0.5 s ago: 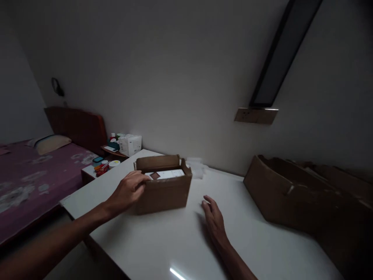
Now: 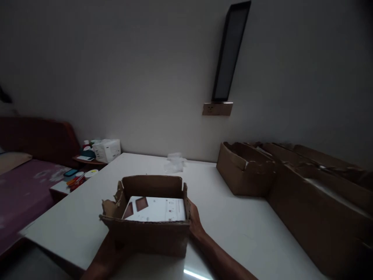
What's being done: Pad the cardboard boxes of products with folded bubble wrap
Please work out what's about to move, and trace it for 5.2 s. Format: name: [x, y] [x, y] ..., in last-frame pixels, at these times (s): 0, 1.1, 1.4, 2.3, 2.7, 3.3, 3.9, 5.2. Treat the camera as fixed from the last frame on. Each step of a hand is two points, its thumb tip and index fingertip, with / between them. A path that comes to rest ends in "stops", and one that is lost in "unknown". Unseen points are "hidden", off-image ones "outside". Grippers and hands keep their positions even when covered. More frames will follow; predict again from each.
small cardboard box with white product: [149, 218] [148, 189] [148, 189] [160, 188] [175, 179] stops
clear bubble wrap sheet: [174, 166] [197, 162] [198, 185] [209, 207] [210, 211] [209, 244] [211, 248] [209, 264]
left hand: [132, 238]/[128, 218] [135, 204]/[129, 195] [134, 205]/[128, 195] [146, 203]/[139, 192] [155, 196]/[151, 186] [176, 264]/[175, 227] [196, 270]/[194, 237] outside/[204, 266]

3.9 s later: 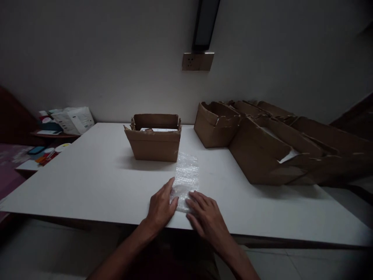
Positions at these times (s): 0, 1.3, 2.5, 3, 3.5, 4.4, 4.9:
small cardboard box with white product: [154, 138] [154, 138] [154, 138] [155, 154] [148, 170] stops
clear bubble wrap sheet: [185, 183] [183, 192] [201, 192] [214, 182] [189, 140] [154, 150] [162, 151]
left hand: [174, 198]/[173, 179] [174, 210]/[180, 194] [149, 155]/[149, 137] [141, 164]/[153, 161] [121, 187]/[128, 182] [122, 188]/[131, 185] [116, 189]/[99, 178]
right hand: [193, 213]/[185, 202] [192, 208]/[184, 200] [200, 186]/[201, 190] [215, 182]/[217, 183] [181, 144]/[185, 139] [162, 147]/[163, 153] [180, 145]/[177, 146]

